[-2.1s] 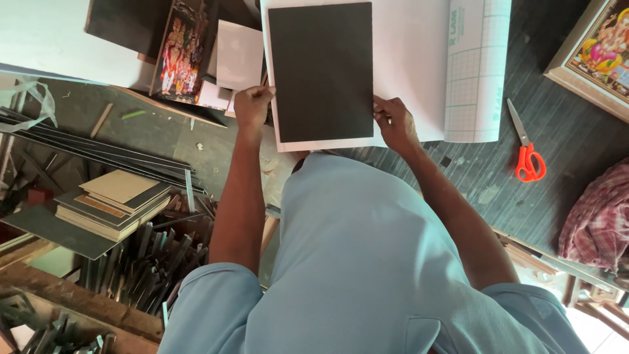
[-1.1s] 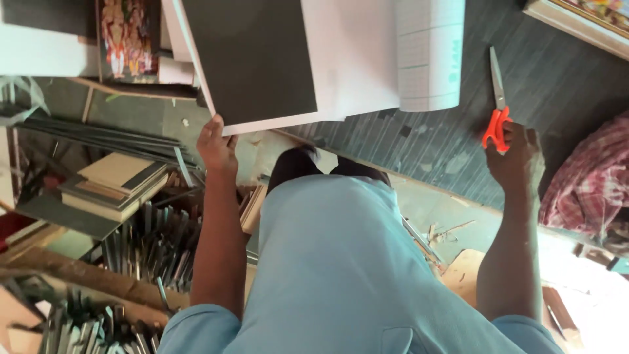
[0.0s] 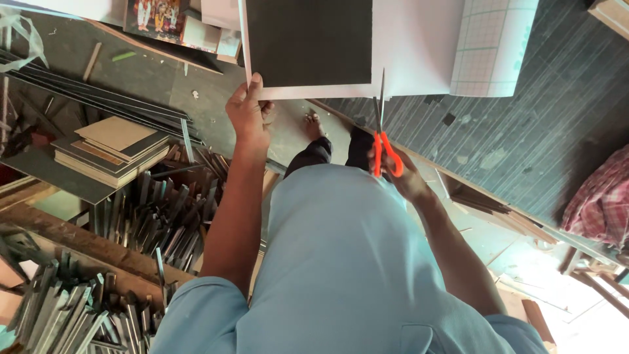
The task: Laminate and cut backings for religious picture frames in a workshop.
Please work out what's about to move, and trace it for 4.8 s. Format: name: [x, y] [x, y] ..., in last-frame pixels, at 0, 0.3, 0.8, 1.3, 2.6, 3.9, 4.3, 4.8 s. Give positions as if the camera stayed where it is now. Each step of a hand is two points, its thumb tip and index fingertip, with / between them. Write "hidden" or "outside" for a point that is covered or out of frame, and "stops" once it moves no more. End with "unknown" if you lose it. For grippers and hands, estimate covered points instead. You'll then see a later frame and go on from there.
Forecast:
orange-handled scissors: [381, 136] [377, 128] [367, 126] [363, 107] outside [548, 134] stops
roll of lamination film: [493, 47] [492, 48] [478, 35] [474, 22] [470, 4] stops
black-backed deity picture board: [309, 31] [310, 32] [302, 35] [303, 42] [301, 31] [289, 22] stops
black-backed deity picture board: [617, 10] [617, 10] [617, 10] [617, 10] [617, 10] [617, 10] outside [620, 44]
left hand: [256, 76]/[260, 82] [258, 77]/[262, 82] [311, 82]/[314, 82] [316, 86]/[320, 91] [312, 87]/[319, 90] [583, 47]/[589, 18] [589, 44]/[576, 32] [608, 26]/[589, 29]
right hand: [391, 157]/[369, 156] [378, 150]/[366, 148] [364, 149]/[360, 149] [364, 126]/[355, 129] [359, 2]/[359, 15] outside outside outside

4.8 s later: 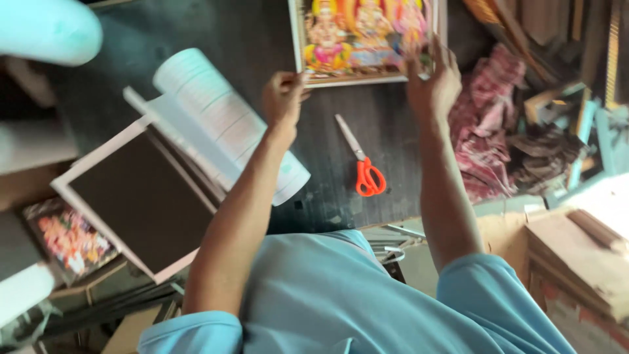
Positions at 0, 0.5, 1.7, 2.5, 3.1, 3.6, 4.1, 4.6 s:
orange-handled scissors: [364, 163] [364, 163] [364, 163] [364, 163] [364, 163] [364, 163] [334, 148] [279, 224]
roll of lamination film: [226, 123] [214, 127] [227, 103] [227, 110] [240, 115] [236, 136] [217, 148] [237, 132]
black-backed deity picture board: [366, 25] [353, 52] [177, 163] [170, 161] [167, 168] [143, 192] [141, 204] [163, 175]
left hand: [304, 73]/[301, 77] [213, 155]/[198, 151] [110, 239]/[118, 248] [101, 245]/[112, 247] [105, 242]/[113, 240] [123, 291]/[127, 284] [133, 293]/[140, 285] [133, 264]/[145, 253]
right hand: [412, 59]/[432, 33] [375, 123]/[365, 109] [168, 250]/[141, 252] [183, 225]/[165, 197] [181, 227]/[147, 200] [284, 197]/[278, 191] [341, 168]/[347, 155] [287, 236]/[284, 225]

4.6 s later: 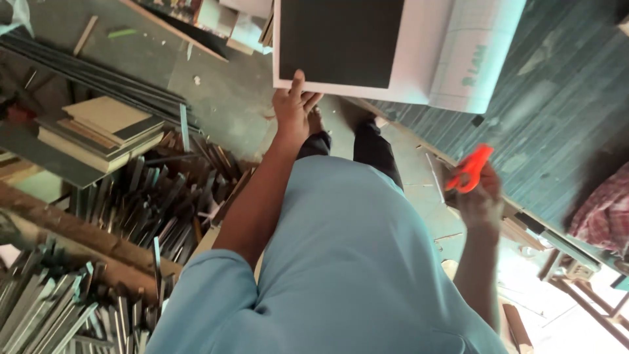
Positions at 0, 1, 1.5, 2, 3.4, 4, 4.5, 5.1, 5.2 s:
orange-handled scissors: [480, 157] [389, 123] [386, 102] [384, 85] [539, 109] [563, 146] stops
roll of lamination film: [478, 53] [461, 57] [450, 57] [456, 44] [431, 40] stops
black-backed deity picture board: [339, 29] [328, 30] [321, 36] [321, 33] [326, 20] [318, 33] stops
left hand: [298, 75]/[301, 77] [290, 69]/[292, 71] [332, 72]/[333, 78] [331, 73]/[333, 77] [330, 93]/[327, 99] [571, 59]/[576, 36] outside/[628, 32] outside outside/[622, 22]
right hand: [466, 173]/[465, 163] [383, 148]/[376, 144] [389, 118]/[373, 120] [387, 98]/[375, 104] [520, 135]/[532, 130] outside outside outside outside

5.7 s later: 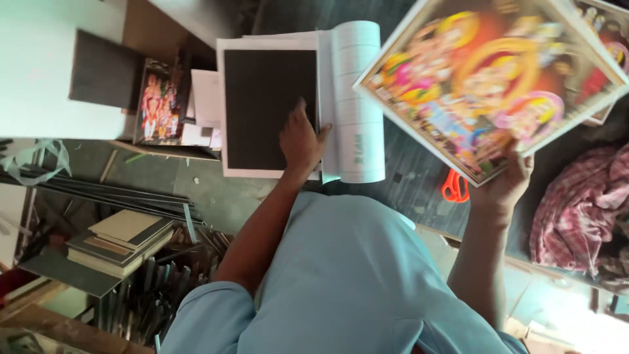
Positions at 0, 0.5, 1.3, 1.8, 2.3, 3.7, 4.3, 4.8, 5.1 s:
orange-handled scissors: [455, 183] [455, 183] [455, 183] [455, 183] [455, 183] [489, 154] [476, 163] [368, 210] [362, 190]
roll of lamination film: [358, 100] [363, 150] [460, 109] [440, 101] [428, 101] [414, 93] [425, 79] [428, 111] [426, 116]
black-backed deity picture board: [496, 77] [424, 102] [329, 110] [324, 103] [316, 103] [297, 109] [300, 94] [303, 103] [304, 105]
left hand: [329, 125]/[297, 95] [310, 121]/[305, 129] [268, 123]/[263, 132] [267, 123]/[264, 131] [261, 125]/[263, 125] [253, 160]/[257, 165] [265, 152]/[271, 152] [297, 145]/[302, 148] [299, 145]/[303, 148]
right hand: [516, 144]/[517, 133] [435, 157]/[441, 151] [318, 173]/[305, 155] [339, 143]/[361, 107] [336, 144]/[352, 107] [476, 176]/[492, 167] [471, 183]/[467, 171] [379, 229]/[360, 223] [368, 214]/[354, 203]

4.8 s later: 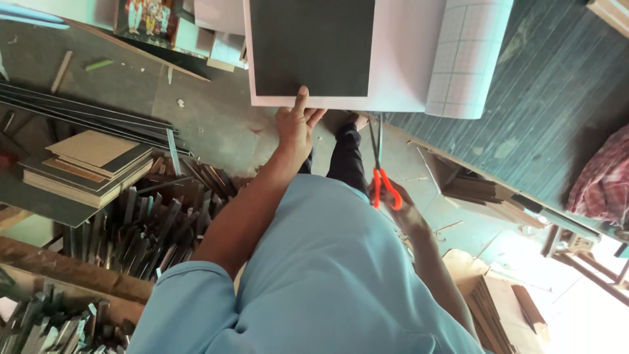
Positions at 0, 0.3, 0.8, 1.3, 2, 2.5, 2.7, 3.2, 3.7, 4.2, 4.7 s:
orange-handled scissors: [379, 172] [377, 149] [371, 137] [360, 117] [367, 42] outside [457, 30] [528, 149] [523, 161] stops
roll of lamination film: [469, 57] [467, 63] [465, 57] [455, 49] [454, 36] stops
black-backed deity picture board: [312, 35] [313, 36] [312, 34] [307, 40] [303, 37] [309, 33] [313, 28] [319, 27] [273, 44] stops
left hand: [303, 88]/[308, 93] [306, 88]/[310, 92] [308, 86]/[313, 90] [316, 86]/[311, 85] [310, 85]/[312, 86] [310, 91]/[310, 93] [313, 94]/[312, 92] [320, 110]/[321, 123] [420, 96]/[416, 102] [612, 50]/[596, 16] [624, 10]/[604, 20]
right hand: [393, 195]/[369, 186] [384, 177]/[365, 163] [366, 162]/[360, 160] [362, 138]/[352, 139] [369, 53]/[365, 69] [382, 10]/[378, 22] [453, 48]/[444, 42] [506, 162]/[509, 162] [546, 152]/[544, 149] outside outside

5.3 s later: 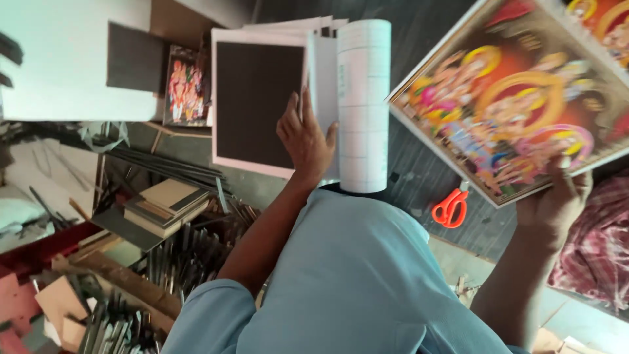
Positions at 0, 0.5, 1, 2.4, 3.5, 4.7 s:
orange-handled scissors: [456, 199] [456, 199] [456, 199] [456, 199] [456, 199] [359, 229]
roll of lamination film: [363, 104] [346, 122] [407, 125] [423, 128] [432, 148] [419, 154]
black-backed deity picture board: [511, 98] [308, 187] [247, 150] [247, 135] [274, 117] [243, 148]
left hand: [336, 122]/[304, 91] [255, 124]/[247, 137] [245, 125]/[238, 138] [243, 122]/[245, 131] [237, 155]/[246, 153] [261, 161]/[266, 160]
right hand: [550, 155]/[554, 152] [434, 194]/[438, 198] [282, 176]/[269, 167] [314, 151]/[325, 125] [517, 213]/[524, 206] [353, 249]/[357, 235]

